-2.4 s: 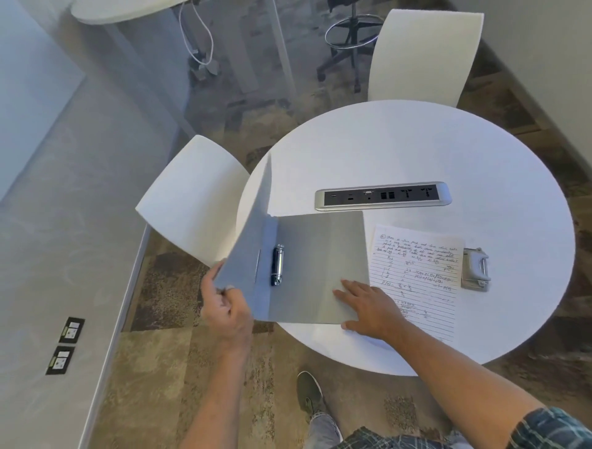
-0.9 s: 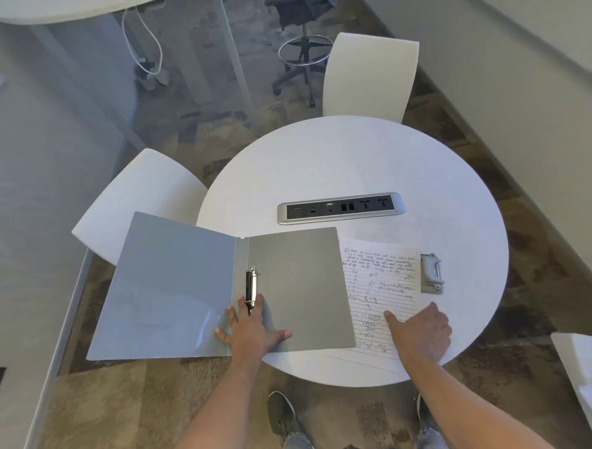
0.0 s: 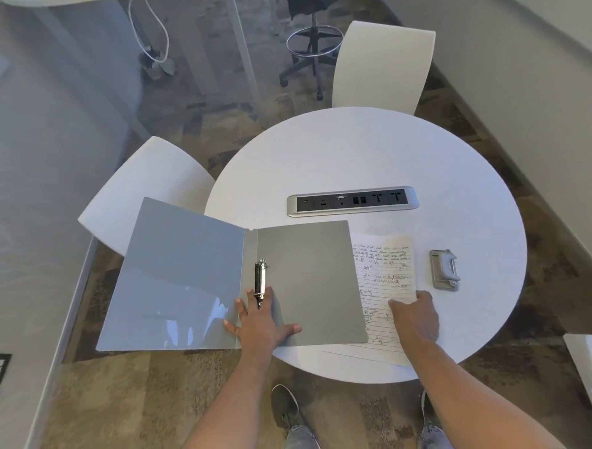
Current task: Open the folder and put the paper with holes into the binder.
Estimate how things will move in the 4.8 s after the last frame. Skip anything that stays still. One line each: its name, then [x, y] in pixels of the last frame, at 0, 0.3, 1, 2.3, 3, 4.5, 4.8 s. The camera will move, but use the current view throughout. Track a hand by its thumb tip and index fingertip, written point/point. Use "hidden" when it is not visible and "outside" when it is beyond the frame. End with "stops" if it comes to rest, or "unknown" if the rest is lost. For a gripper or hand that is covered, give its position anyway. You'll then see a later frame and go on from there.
grey ring binder: [250, 287] [249, 286] [274, 291] [316, 299] stops
handwritten lined paper with punched holes: [381, 296] [399, 274] [353, 293] [382, 296] stops
left hand: [301, 323]/[265, 285] [301, 324]/[254, 283] [297, 325]/[269, 296] [311, 335]/[324, 313] [325, 341]/[328, 321] [359, 340]/[350, 325] [368, 344]/[351, 326]
right hand: [395, 303]/[408, 300] [433, 281]/[433, 281] [386, 292]/[389, 286] [335, 326]/[329, 310] [338, 322]/[331, 316] [409, 321]/[429, 306] [417, 325]/[432, 315]

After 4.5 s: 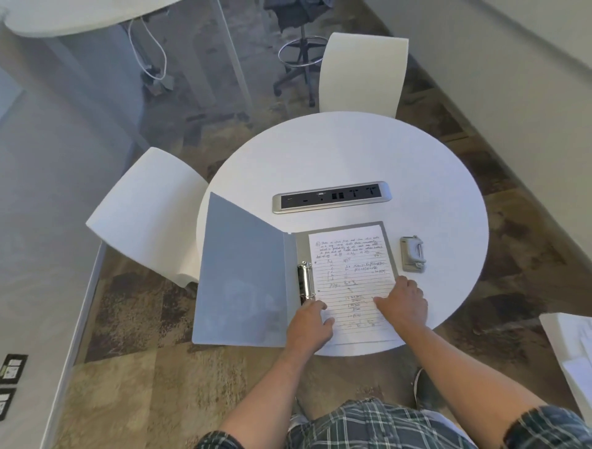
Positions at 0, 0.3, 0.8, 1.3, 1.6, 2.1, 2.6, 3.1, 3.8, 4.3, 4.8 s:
handwritten lined paper with punched holes: [354, 280] [354, 281] [350, 281] [356, 281] [362, 276] [349, 268] [339, 284] [347, 284] stops
left hand: [333, 317]/[326, 305] [340, 320]/[327, 306] [332, 326]/[324, 316] [331, 321]/[324, 312] [317, 289]/[313, 283] [310, 268]/[314, 278] [301, 272]/[301, 274] [306, 263]/[302, 263] [308, 260]/[304, 262] [308, 281]/[303, 279] [314, 291]/[304, 283]
right hand: [379, 299]/[398, 286] [385, 303]/[400, 294] [363, 283]/[375, 293] [372, 278]/[371, 273] [375, 276]/[373, 268] [367, 277]/[366, 269] [360, 289]/[359, 283] [368, 292]/[368, 283] stops

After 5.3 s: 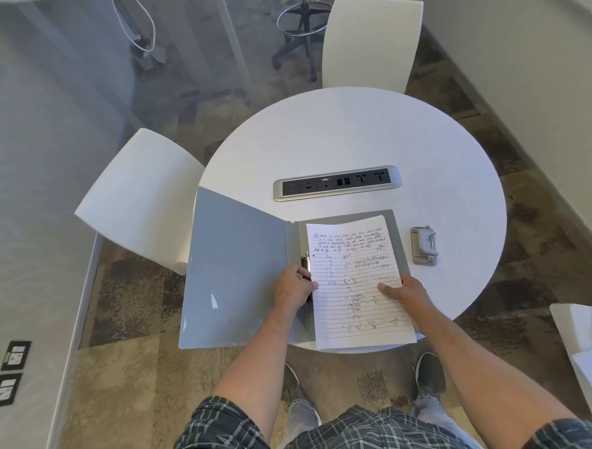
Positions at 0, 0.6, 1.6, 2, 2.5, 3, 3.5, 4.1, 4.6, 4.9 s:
left hand: [316, 286]/[308, 279] [317, 281]/[319, 286] [316, 253]/[314, 254] [312, 253]/[311, 254] [303, 256]/[302, 256] [306, 256]/[307, 255] [311, 254]/[311, 258] [317, 253]/[308, 253] [312, 253]/[309, 255] [315, 250]/[312, 250]

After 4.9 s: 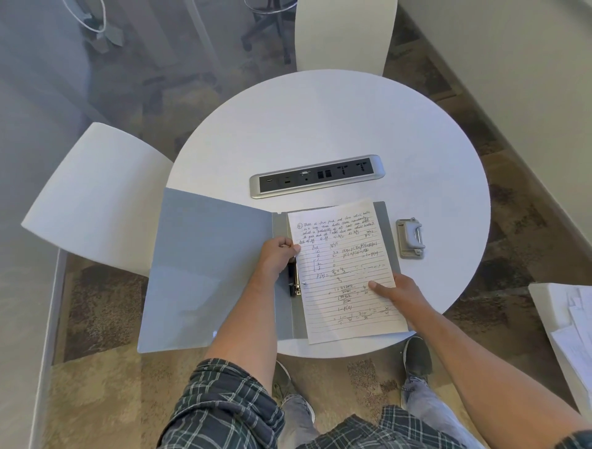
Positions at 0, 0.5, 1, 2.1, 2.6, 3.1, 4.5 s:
left hand: [298, 250]/[294, 251] [298, 245]/[298, 250] [302, 248]/[297, 245] [299, 276]/[296, 270] [297, 276]/[294, 289] [293, 279]/[295, 278] [289, 283]/[292, 279]
right hand: [369, 283]/[370, 278] [368, 282]/[370, 277] [369, 285]/[372, 279] [318, 348]/[324, 307] [322, 339]/[319, 317] [316, 329]/[313, 310] [308, 314]/[302, 271]

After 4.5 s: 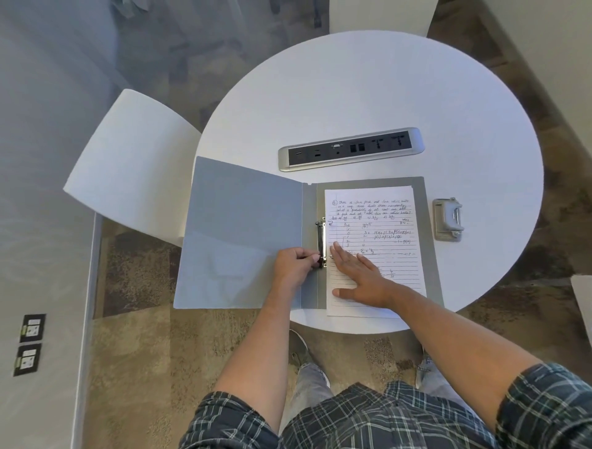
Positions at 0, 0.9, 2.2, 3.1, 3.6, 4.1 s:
handwritten lined paper with punched holes: [374, 248] [374, 251] [347, 249] [302, 248] [287, 247] [285, 246]
left hand: [316, 259]/[320, 255] [328, 261]/[319, 256] [339, 258]/[323, 253] [302, 242]/[288, 230] [256, 244]/[260, 239] [257, 238]/[258, 232]
right hand: [335, 290]/[330, 247] [352, 273]/[349, 246] [358, 240]/[351, 255] [298, 272]/[319, 300] [326, 278]/[325, 241] [307, 276]/[315, 241]

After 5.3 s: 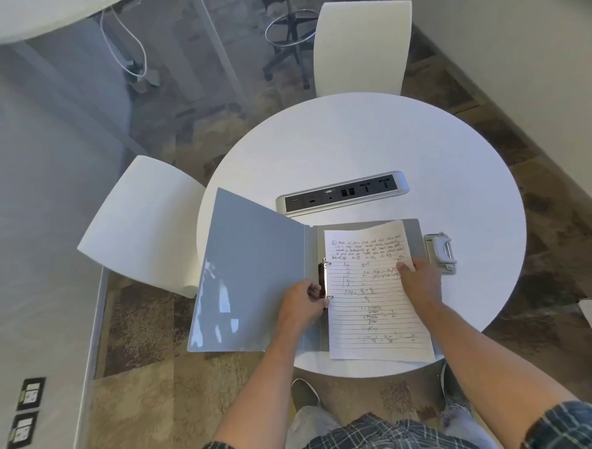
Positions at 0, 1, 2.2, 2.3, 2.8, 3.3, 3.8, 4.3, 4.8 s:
grey ring binder: [316, 284] [316, 284] [316, 284] [316, 284] [316, 284] [316, 284] [316, 284] [318, 289] [373, 255]
left hand: [330, 302]/[320, 295] [326, 285]/[326, 296] [333, 291]/[332, 292] [335, 291]/[331, 291] [327, 295]/[326, 300] [326, 295]/[325, 302] [318, 294]/[315, 282] [230, 270]/[220, 276] [395, 343]/[363, 287]
right hand: [402, 264]/[400, 262] [337, 315]/[329, 285] [333, 309]/[333, 281] [334, 308]/[337, 287] [333, 303]/[333, 289] [331, 297]/[332, 274] [330, 295]/[330, 270] [352, 296]/[348, 268] [424, 254]/[429, 264]

